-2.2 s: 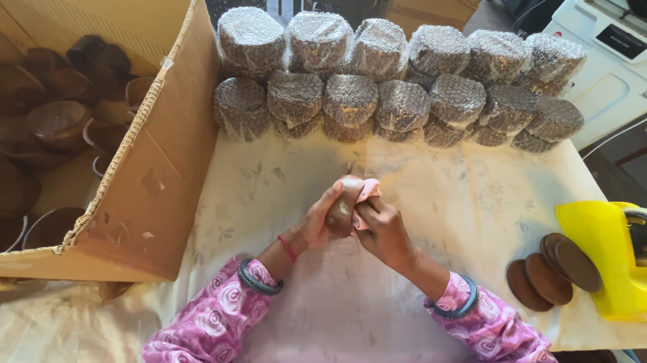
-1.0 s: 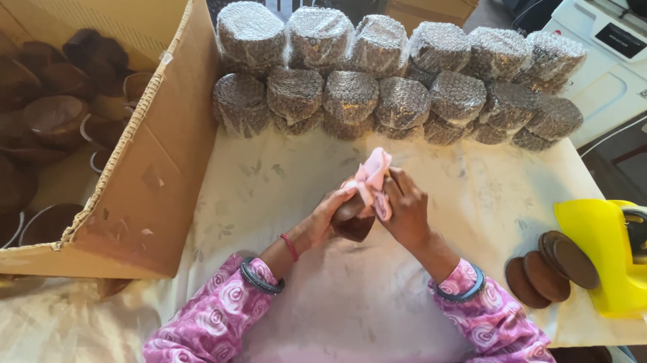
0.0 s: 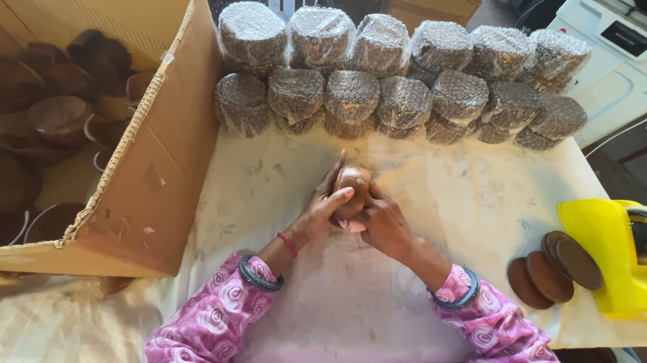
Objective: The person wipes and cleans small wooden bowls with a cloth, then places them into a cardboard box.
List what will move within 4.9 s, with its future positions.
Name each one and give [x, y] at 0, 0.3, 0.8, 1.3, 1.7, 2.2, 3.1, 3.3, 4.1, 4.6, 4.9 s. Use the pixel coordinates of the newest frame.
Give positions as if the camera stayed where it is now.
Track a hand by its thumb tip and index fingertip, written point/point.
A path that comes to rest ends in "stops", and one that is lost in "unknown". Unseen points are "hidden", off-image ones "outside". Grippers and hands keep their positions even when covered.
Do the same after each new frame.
small dark wooden bowl: [351, 193] [352, 193] [339, 181] [337, 189] [343, 191] [334, 180] [347, 202] [324, 176] [335, 180] [350, 199] [352, 199]
pink cloth: [354, 225] [352, 227] [339, 229] [367, 189] [354, 222] [350, 221] [378, 189] [379, 198] [392, 181] [358, 233] [356, 242]
left hand: [349, 190]/[343, 152] [350, 193]/[344, 152] [335, 177]/[329, 146] [333, 175]/[332, 148] [342, 184]/[338, 148] [328, 175]/[338, 156] [341, 179]/[360, 177] [307, 159]/[316, 144] [308, 158]/[330, 150] [346, 185]/[357, 165] [348, 184]/[358, 165]
right hand: [356, 220]/[345, 204] [353, 228]/[346, 220] [341, 225]/[340, 208] [380, 201]/[371, 174] [355, 220]/[345, 205] [358, 225]/[355, 219] [379, 192]/[382, 174] [389, 190]/[389, 160] [389, 182]/[395, 164] [359, 216]/[351, 193] [351, 231]/[349, 225]

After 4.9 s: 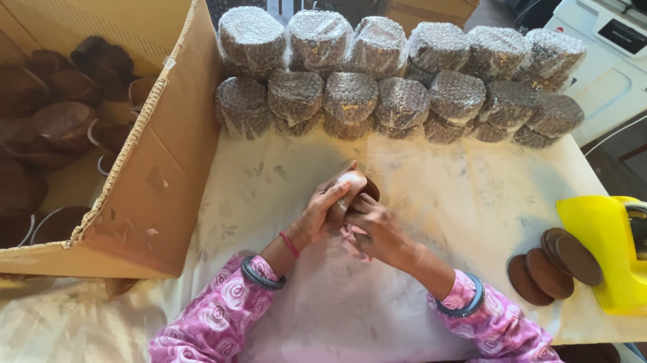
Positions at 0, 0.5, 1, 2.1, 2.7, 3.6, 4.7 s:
small dark wooden bowl: [350, 198] [349, 197] [330, 180] [342, 186] [352, 197] [353, 200] [343, 196]
pink cloth: [354, 240] [357, 230] [371, 199] [378, 195] [362, 187] [354, 229] [356, 187]
left hand: [345, 183]/[356, 164] [354, 187]/[349, 158] [310, 164]/[325, 153] [323, 167]/[351, 165] [348, 193]/[352, 160] [352, 197]/[351, 156] [339, 176]/[358, 170]
right hand: [349, 230]/[347, 224] [359, 224]/[357, 206] [373, 203]/[366, 196] [374, 185]/[386, 172] [360, 206]/[357, 181] [358, 226]/[355, 221] [369, 201]/[364, 188]

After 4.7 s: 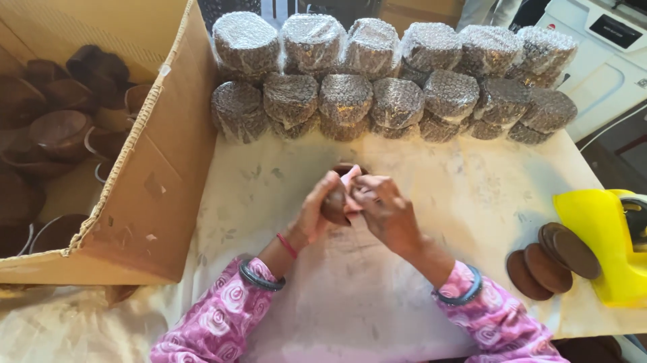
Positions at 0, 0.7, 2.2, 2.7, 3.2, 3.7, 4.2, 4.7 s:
small dark wooden bowl: [339, 198] [347, 202] [345, 211] [339, 192] [335, 189] [340, 195] [349, 195] [344, 190]
pink cloth: [351, 189] [361, 205] [352, 196] [377, 173] [368, 183] [351, 200] [348, 214] [345, 229]
left hand: [334, 177]/[353, 171] [345, 188]/[348, 155] [345, 178]/[364, 185] [329, 167]/[352, 169] [315, 167]/[336, 152] [333, 180]/[342, 155] [348, 191]/[347, 159] [342, 190]/[344, 159]
right hand: [364, 202]/[358, 189] [366, 198]/[356, 188] [359, 216]/[345, 207] [387, 187]/[378, 169] [374, 194]/[368, 176] [362, 213]/[354, 194] [355, 212]/[349, 203] [343, 234]/[338, 222]

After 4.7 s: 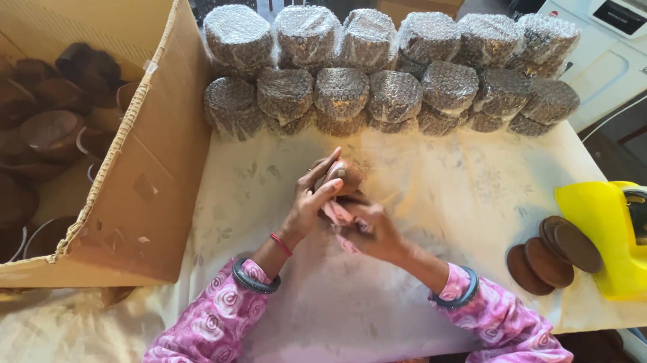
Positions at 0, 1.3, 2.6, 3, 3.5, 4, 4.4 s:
small dark wooden bowl: [342, 184] [341, 184] [339, 189] [343, 184] [339, 196] [342, 196] [332, 187]
pink cloth: [343, 223] [349, 226] [356, 198] [337, 215] [357, 218] [350, 219] [345, 220]
left hand: [339, 183]/[341, 152] [343, 188]/[339, 148] [329, 172]/[355, 174] [332, 168]/[362, 175] [340, 185]/[345, 153] [348, 188]/[346, 154] [327, 176]/[328, 148]
right hand: [341, 228]/[336, 216] [350, 224]/[339, 215] [353, 208]/[348, 187] [341, 233]/[333, 203] [356, 209]/[357, 214] [354, 209]/[349, 190] [354, 225]/[338, 212]

